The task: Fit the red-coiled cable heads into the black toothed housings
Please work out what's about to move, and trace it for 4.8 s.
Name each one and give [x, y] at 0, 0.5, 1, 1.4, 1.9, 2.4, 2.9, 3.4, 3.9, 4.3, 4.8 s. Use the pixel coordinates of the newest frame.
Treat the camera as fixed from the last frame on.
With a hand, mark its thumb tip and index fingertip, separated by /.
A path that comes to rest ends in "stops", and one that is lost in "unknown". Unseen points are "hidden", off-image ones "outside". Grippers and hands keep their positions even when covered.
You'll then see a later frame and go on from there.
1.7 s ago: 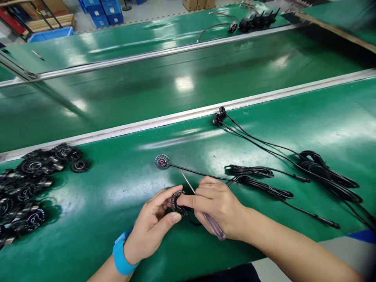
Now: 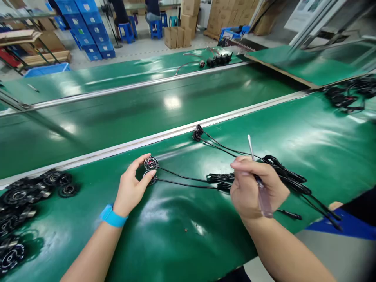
screwdriver with translucent purple handle: [259, 180] [215, 138] [201, 143] [196, 154] [184, 179] [163, 223] [181, 207] [178, 219] [178, 209] stops
red-coiled cable head in black toothed housing: [196, 136] [196, 136] [196, 137] [194, 145] [180, 171] [150, 225] [145, 209] [145, 214] [148, 212] stops
left hand: [153, 171]/[148, 156] [141, 172]/[136, 159] [143, 203]/[142, 193] [144, 204]/[146, 196] [147, 212]/[145, 196] [146, 242]/[149, 201] [137, 212]/[142, 199] [139, 209]/[154, 203] [149, 214]/[158, 195] [151, 213]/[158, 196] [148, 214]/[158, 198]
right hand: [240, 165]/[233, 164] [203, 142]/[207, 139] [196, 140]/[200, 134] [188, 149]/[193, 139] unknown

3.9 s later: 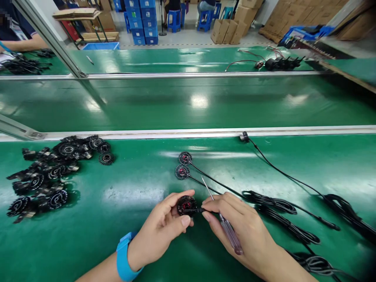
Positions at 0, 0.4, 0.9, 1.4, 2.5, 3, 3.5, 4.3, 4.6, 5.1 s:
screwdriver with translucent purple handle: [222, 218] [218, 217] [220, 218] [216, 223] [219, 223] [220, 224] [219, 224] stops
red-coiled cable head in black toothed housing: [186, 207] [185, 205] [185, 206] [183, 208] [180, 208] [181, 209] stops
left hand: [190, 210]/[195, 192] [186, 209]/[191, 192] [184, 209]/[193, 195] [180, 214]/[190, 201] [182, 215]/[188, 198] [181, 214]/[190, 201] [184, 215]/[192, 207] [182, 217]/[191, 205] stops
right hand: [209, 213]/[204, 212] [208, 212]/[202, 211] [207, 214]/[203, 213] [204, 217]/[200, 217] [205, 218]/[201, 217] [206, 220]/[202, 218] [205, 220]/[200, 219] stops

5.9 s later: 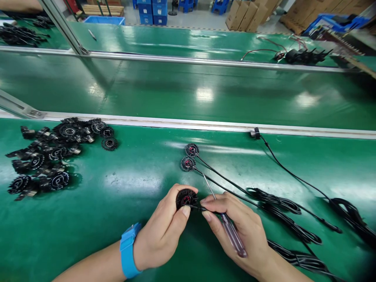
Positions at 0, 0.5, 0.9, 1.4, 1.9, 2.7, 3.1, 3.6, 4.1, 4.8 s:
screwdriver with translucent purple handle: [223, 217] [225, 211] [229, 210] [231, 206] [221, 210] [221, 211] [223, 211] [222, 209] [221, 210] [226, 204]
red-coiled cable head in black toothed housing: [186, 200] [184, 197] [185, 203] [197, 213] [200, 220] [200, 224] [202, 227] [201, 222] [203, 226] [200, 211]
left hand: [187, 202]/[195, 194] [186, 204]/[190, 184] [188, 211]/[195, 195] [191, 207]/[195, 211] [197, 215]/[196, 219] [198, 215]/[195, 222] [201, 216]/[197, 224] [197, 217]/[195, 222] [200, 216]/[199, 222] [201, 225]/[196, 200]
right hand: [208, 211]/[205, 210] [212, 211]/[209, 209] [215, 209]/[211, 204] [218, 207]/[213, 207] [205, 217]/[200, 208] [204, 220]/[200, 217] [208, 223]/[204, 221] [203, 220]/[201, 218] [206, 223]/[205, 221] [203, 212]/[201, 212]

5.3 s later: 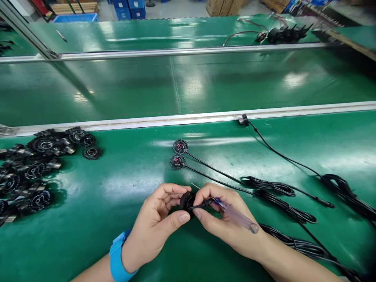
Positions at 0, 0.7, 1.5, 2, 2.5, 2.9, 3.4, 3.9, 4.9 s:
screwdriver with translucent purple handle: [222, 205] [214, 207] [210, 211] [205, 214] [207, 209] [202, 220] [207, 208] [214, 202] [207, 202]
red-coiled cable head in black toothed housing: [188, 204] [182, 198] [177, 198] [177, 197] [184, 195] [179, 200] [179, 194] [183, 198] [178, 191]
left hand: [189, 211]/[187, 193] [178, 197]/[183, 185] [180, 201]/[185, 188] [179, 203]/[178, 190] [181, 206]/[185, 185] [178, 197]/[183, 198] [179, 201]/[184, 183] [182, 205]/[192, 188] [180, 201]/[183, 183]
right hand: [194, 208]/[195, 209] [194, 205]/[196, 208] [188, 206]/[193, 209] [185, 205]/[201, 222] [188, 199]/[204, 217] [187, 204]/[196, 217] [192, 198]/[193, 205] [194, 202]/[203, 221] [189, 195]/[192, 205]

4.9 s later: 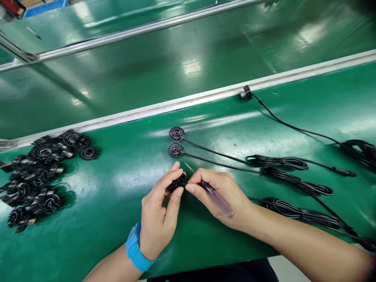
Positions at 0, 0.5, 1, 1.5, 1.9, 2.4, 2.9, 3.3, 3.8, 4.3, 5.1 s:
screwdriver with translucent purple handle: [207, 189] [208, 187] [208, 188] [210, 187] [216, 186] [209, 202] [235, 199] [228, 206] [238, 205] [232, 209] [243, 207]
red-coiled cable head in black toothed housing: [176, 182] [175, 184] [176, 184] [174, 186] [178, 184] [184, 190] [190, 194] [190, 195] [190, 195] [193, 199] [189, 193]
left hand: [180, 190]/[181, 172] [179, 190]/[177, 175] [180, 189]/[179, 168] [181, 192]/[179, 175] [185, 196]/[178, 171] [192, 204]/[188, 174] [187, 207]/[187, 180] [185, 203]/[190, 181] [182, 194]/[191, 177] [182, 192]/[195, 179] [183, 201]/[184, 177]
right hand: [188, 185]/[192, 193] [188, 182]/[195, 192] [191, 184]/[190, 188] [189, 183]/[193, 192] [198, 183]/[193, 177] [199, 197]/[183, 189] [217, 186]/[199, 183] [210, 187]/[192, 194] [214, 184]/[197, 188] [203, 194]/[195, 201] [218, 186]/[200, 186]

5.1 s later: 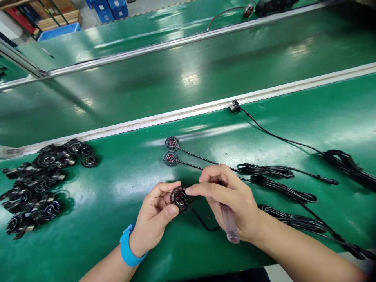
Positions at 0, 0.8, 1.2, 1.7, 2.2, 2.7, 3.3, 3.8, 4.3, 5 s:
screwdriver with translucent purple handle: [226, 211] [202, 222] [218, 219] [202, 223] [209, 215] [201, 210] [208, 203] [200, 213] [229, 233] [204, 227]
red-coiled cable head in black toothed housing: [181, 199] [178, 193] [179, 195] [180, 195] [182, 200] [182, 195] [175, 192] [171, 195] [171, 198] [172, 201]
left hand: [175, 207]/[177, 184] [178, 200]/[176, 181] [171, 201]/[175, 182] [179, 201]/[177, 181] [172, 192]/[184, 183] [178, 196]/[182, 181] [170, 198]/[171, 180] [175, 200]/[171, 185] [178, 204]/[172, 187] [179, 210]/[172, 190]
right hand: [206, 192]/[188, 191] [200, 201]/[178, 191] [205, 198]/[186, 193] [198, 202]/[180, 191] [201, 196]/[180, 198] [202, 193]/[181, 194] [189, 202]/[193, 206] [181, 205]/[186, 209] [217, 217]/[201, 217] [191, 222]/[187, 228]

